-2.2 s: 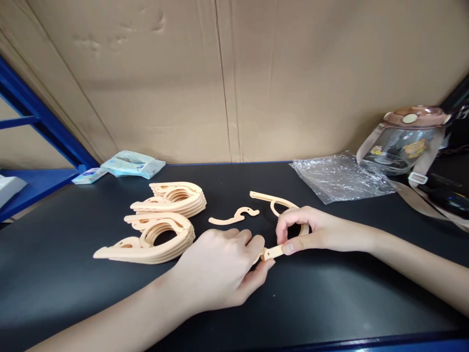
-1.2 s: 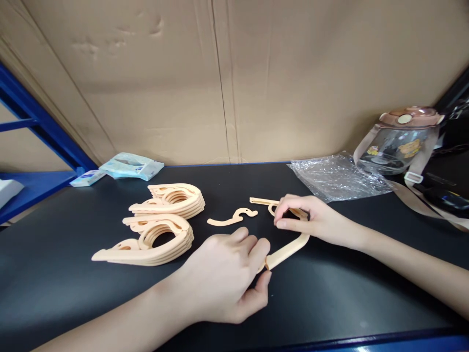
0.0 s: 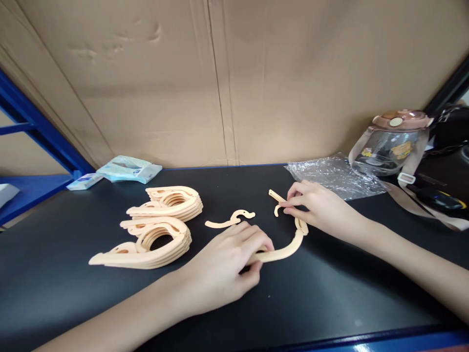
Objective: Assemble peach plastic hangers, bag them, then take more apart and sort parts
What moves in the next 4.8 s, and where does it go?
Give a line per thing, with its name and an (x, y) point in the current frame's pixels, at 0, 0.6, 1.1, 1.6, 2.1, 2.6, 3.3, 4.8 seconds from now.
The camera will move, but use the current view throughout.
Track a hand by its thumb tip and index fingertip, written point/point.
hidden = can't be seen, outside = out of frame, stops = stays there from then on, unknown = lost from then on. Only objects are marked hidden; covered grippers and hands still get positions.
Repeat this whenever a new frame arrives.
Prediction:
peach folding hanger: (295, 235) (287, 218) (259, 226) (252, 218) (249, 218) (240, 216) (235, 210) (229, 218)
peach hanger clip: (232, 220) (239, 213) (248, 249) (242, 258) (235, 267) (278, 265) (301, 250) (280, 236)
left hand: (255, 259)/(268, 256) (227, 226)/(239, 214) (262, 248)/(271, 238) (257, 245)/(254, 231) (237, 237)/(247, 227) (220, 230)/(230, 222) (261, 239)/(266, 226) (266, 245)/(272, 234)
right hand: (285, 208)/(279, 210) (278, 234)/(281, 233) (280, 221)/(281, 226) (269, 226)/(260, 209) (258, 330)/(234, 282) (273, 295)/(290, 282) (306, 257)/(303, 262) (279, 242)/(297, 257)

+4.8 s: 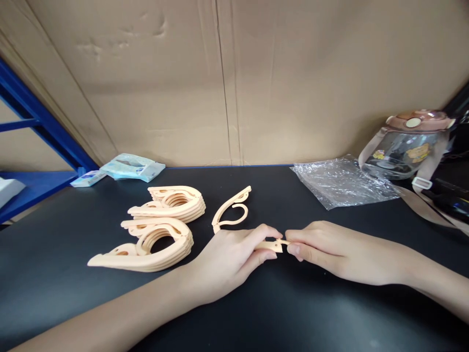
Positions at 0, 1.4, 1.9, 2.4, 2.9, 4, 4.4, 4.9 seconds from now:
peach folding hanger: (233, 221) (232, 225) (234, 226) (254, 237) (259, 232) (261, 234) (291, 250) (284, 250)
peach hanger clip: (289, 243) (290, 261) (298, 268) (304, 244) (303, 219) hidden hidden hidden
left hand: (273, 252)/(279, 240) (275, 260)/(276, 250) (275, 266)/(275, 256) (264, 236)/(262, 230) (258, 235)/(254, 221) (230, 231)/(251, 213) (250, 246)/(267, 223) (273, 273)/(271, 224)
right hand: (287, 249)/(306, 266) (284, 288)/(300, 266) (282, 284)/(309, 280) (288, 258)/(300, 255) (294, 222)/(293, 230) (300, 225)/(280, 227) (293, 215)/(286, 209) (285, 234)/(283, 242)

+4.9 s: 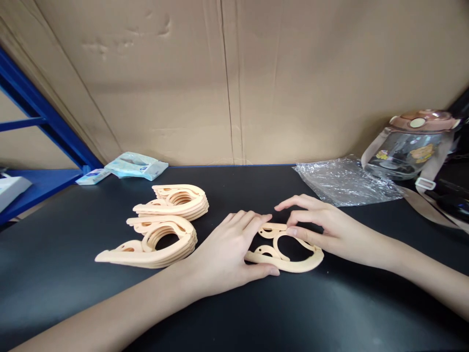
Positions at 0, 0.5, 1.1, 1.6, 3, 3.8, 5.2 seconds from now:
peach folding hanger: (287, 248) (283, 247) (137, 237) (149, 237) stops
left hand: (276, 271)/(274, 222) (278, 271)/(276, 221) (118, 247)/(129, 203) (126, 240)/(130, 209) (266, 250)/(259, 220) (264, 241)/(259, 214) (143, 218)/(158, 186)
right hand: (289, 233)/(286, 240) (285, 247)/(280, 260) (289, 220)/(284, 229) (284, 229)/(279, 236) (281, 242)/(270, 211) (283, 239)/(270, 211) (193, 226)/(185, 200)

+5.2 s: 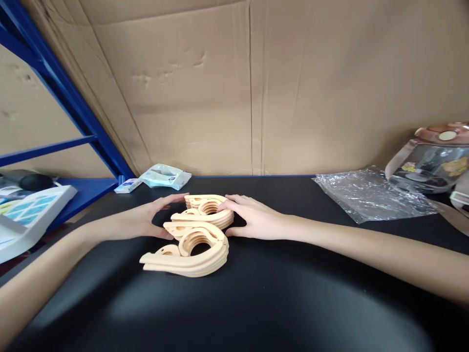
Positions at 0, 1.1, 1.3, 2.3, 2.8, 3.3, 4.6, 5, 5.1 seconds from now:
stack of peach hangers: (207, 210) (213, 194) (213, 195) (212, 194) (211, 195) (211, 195) (212, 196) stops
left hand: (181, 225)/(192, 195) (197, 208)/(201, 178) (197, 206)/(201, 174) (198, 201)/(202, 174) (198, 205)/(203, 175) (200, 208)/(200, 177) (196, 200)/(196, 173) (125, 269)/(150, 211) (142, 277)/(164, 215)
right hand: (225, 234)/(216, 209) (227, 209)/(222, 194) (226, 210)/(219, 192) (224, 201)/(218, 186) (223, 205)/(219, 185) (223, 207)/(219, 185) (225, 198)/(223, 180) (202, 299)/(201, 254) (204, 288)/(205, 254)

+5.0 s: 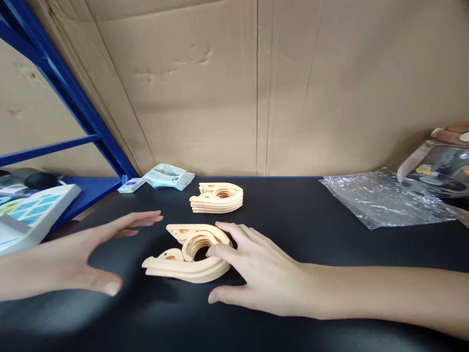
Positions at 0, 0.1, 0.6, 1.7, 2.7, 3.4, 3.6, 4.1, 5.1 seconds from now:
peach folding hanger: (191, 247) (192, 247) (191, 246) (287, 219) (296, 187) stops
stack of peach hangers: (191, 254) (192, 254) (192, 255) (287, 227) (296, 194) stops
clear plastic bag: (383, 198) (383, 198) (383, 198) (383, 198) (383, 198) (383, 198) (381, 196) (386, 221) (320, 293)
left hand: (128, 274)/(154, 212) (146, 281)/(168, 216) (177, 262)/(191, 223) (271, 250)/(266, 216) (284, 207)/(289, 188) (309, 190)/(305, 159) (312, 251)/(298, 252) (287, 212)/(295, 241) (259, 239)/(246, 240)
right hand: (208, 309)/(206, 260) (209, 296)/(210, 259) (213, 281)/(212, 257) (312, 244)/(290, 202) (307, 208)/(296, 177) (353, 212)/(344, 194) (362, 215)/(357, 200) (375, 263)/(394, 281) (337, 250)/(323, 250)

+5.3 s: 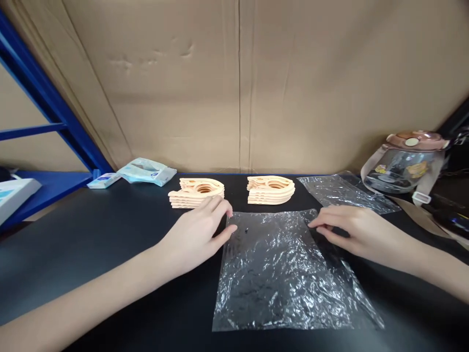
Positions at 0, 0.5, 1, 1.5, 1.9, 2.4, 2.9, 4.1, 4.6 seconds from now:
peach folding hanger: (271, 184) (271, 184) (271, 184) (271, 184) (271, 184) (270, 182) (335, 206) (350, 239) (318, 245)
left hand: (233, 223)/(229, 220) (242, 249)/(246, 217) (236, 258)/(244, 217) (226, 265)/(237, 214) (227, 263)/(237, 215) (228, 260)/(238, 215) unknown
right hand: (320, 226)/(310, 229) (309, 263)/(281, 230) (277, 290)/(250, 245) (287, 287)/(261, 238) (350, 194)/(345, 205) (270, 196)/(262, 168) (333, 222)/(315, 184) (356, 250)/(328, 212) (319, 267)/(299, 223)

